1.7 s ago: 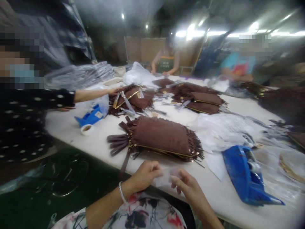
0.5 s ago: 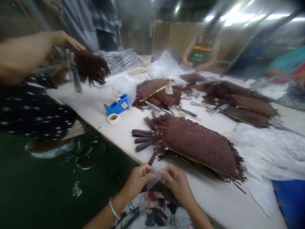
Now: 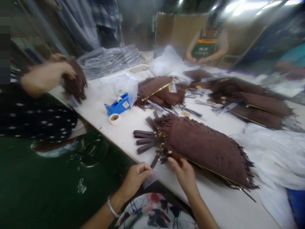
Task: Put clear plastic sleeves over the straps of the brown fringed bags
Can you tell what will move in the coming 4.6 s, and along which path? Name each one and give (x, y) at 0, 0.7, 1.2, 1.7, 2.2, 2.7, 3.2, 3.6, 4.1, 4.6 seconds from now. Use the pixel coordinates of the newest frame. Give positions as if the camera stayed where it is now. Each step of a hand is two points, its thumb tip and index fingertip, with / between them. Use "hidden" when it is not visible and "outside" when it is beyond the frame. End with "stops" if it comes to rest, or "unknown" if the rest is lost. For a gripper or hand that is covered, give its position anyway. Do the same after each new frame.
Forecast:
short clear plastic sleeve: (149, 180) (144, 171) (144, 172) (143, 171) (144, 170) (152, 168) (161, 168) (163, 169) (166, 164) (164, 162)
left hand: (152, 172)/(151, 174) (144, 166)/(145, 169) (143, 166)/(143, 170) (142, 166)/(142, 170) (143, 166)/(144, 170) (149, 165)/(150, 168) (156, 164)/(158, 166) (160, 165)/(162, 161) (166, 161)/(165, 160) (165, 160)/(165, 161)
right hand: (170, 159)/(170, 157) (166, 155)/(163, 154) (161, 155)/(160, 157) (161, 154)/(159, 160) (162, 153)/(158, 159) (163, 157)/(159, 160) (167, 165)/(165, 170) (171, 164)/(168, 172) (173, 160)/(171, 169) (171, 162)/(169, 156)

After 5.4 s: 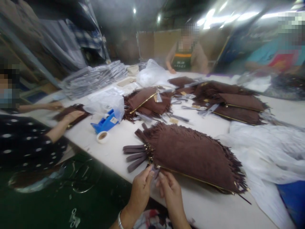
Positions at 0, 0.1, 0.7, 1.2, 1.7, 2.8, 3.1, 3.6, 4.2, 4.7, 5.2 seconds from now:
left hand: (153, 172)/(156, 164) (153, 173)/(155, 164) (154, 172)/(158, 170) (156, 173)/(159, 172) (157, 170)/(157, 175) (158, 164)/(158, 169) (156, 165)/(157, 166) (158, 169)/(158, 169) (157, 169)/(157, 171) (155, 172)/(157, 173) (157, 172)/(157, 175)

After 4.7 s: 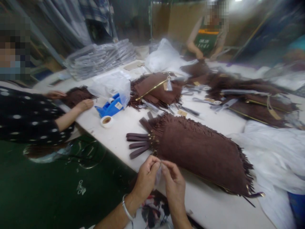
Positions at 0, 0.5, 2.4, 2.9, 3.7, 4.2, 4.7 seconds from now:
brown fringed bag with gold zipper: (200, 149) (201, 150) hidden hidden (203, 157) (197, 150) (197, 149)
short clear plastic sleeve: (159, 174) (161, 169) hidden hidden (156, 184) (157, 182) (157, 180)
right hand: (164, 166)/(163, 164) (166, 170)/(162, 161) outside outside (170, 181)/(161, 175) (169, 174)/(160, 167) (170, 170)/(167, 163)

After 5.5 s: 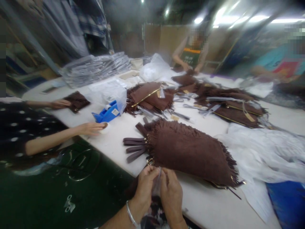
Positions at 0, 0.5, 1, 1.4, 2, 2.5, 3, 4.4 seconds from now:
short clear plastic sleeve: (157, 183) (160, 182) (161, 190) (162, 188) (162, 189) (162, 188) (149, 174) (149, 174)
left hand: (159, 169)/(158, 170) (159, 172)/(158, 174) (160, 172)/(158, 175) (159, 173)/(159, 173) (159, 174)/(161, 175) (166, 170)/(168, 172) (148, 177)/(150, 176) (178, 193)/(179, 173)
right hand: (163, 174)/(161, 171) (163, 179)/(161, 172) (162, 179)/(160, 172) (163, 179)/(161, 173) (160, 184)/(160, 176) (162, 181)/(161, 175) (185, 174)/(182, 176) (250, 214)/(247, 219)

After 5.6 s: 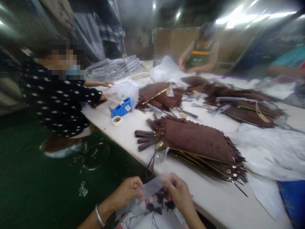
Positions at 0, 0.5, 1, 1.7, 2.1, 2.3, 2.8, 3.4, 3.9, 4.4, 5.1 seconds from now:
brown fringed bag with gold zipper: (196, 140) (196, 140) (194, 138) (192, 138) stops
long clear plastic sleeve: (151, 188) (140, 180) (132, 175) (128, 177) (129, 175) (129, 175) (131, 172) (130, 176) (129, 179) (129, 184) (135, 181)
left hand: (146, 193)/(142, 192) (141, 181)/(143, 177) (131, 175)/(131, 179) (127, 176)/(129, 179) (126, 176)/(129, 176) (126, 175)/(129, 176) (127, 179)/(130, 174) (126, 179)/(130, 176) (128, 177)/(130, 182) (130, 176)/(130, 184) (139, 174)/(141, 174)
right hand: (163, 178)/(167, 188) (145, 174)/(150, 181) (148, 156)/(153, 158) (148, 152)/(148, 154) (148, 152)/(149, 154) (147, 153)/(148, 154) (146, 154)/(150, 153) (140, 161)/(145, 159) (142, 160)/(146, 160) stops

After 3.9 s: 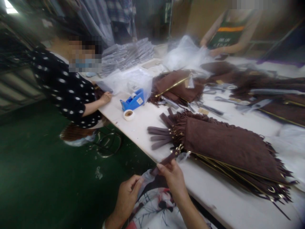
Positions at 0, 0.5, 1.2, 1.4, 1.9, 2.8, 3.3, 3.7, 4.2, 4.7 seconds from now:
long clear plastic sleeve: (144, 181) (145, 187) (151, 185) (154, 183) (153, 174) (166, 158) (169, 155) (170, 156) (173, 159) (162, 170)
left hand: (144, 180)/(146, 184) (146, 179)/(145, 187) (156, 179)/(156, 177) (158, 175)/(160, 175) (155, 171)/(156, 178) (167, 152)/(172, 155) (169, 160)/(169, 149) (173, 155)/(169, 147) (177, 147)/(177, 142) (184, 144)/(184, 140)
right hand: (159, 163)/(162, 163) (160, 165)/(163, 164) (160, 165)/(163, 164) (161, 165)/(165, 164) (179, 152)/(173, 152) (178, 148)/(174, 146) (176, 148)/(175, 148) (177, 149)/(174, 149) (173, 160)/(171, 157) (172, 162)/(168, 167)

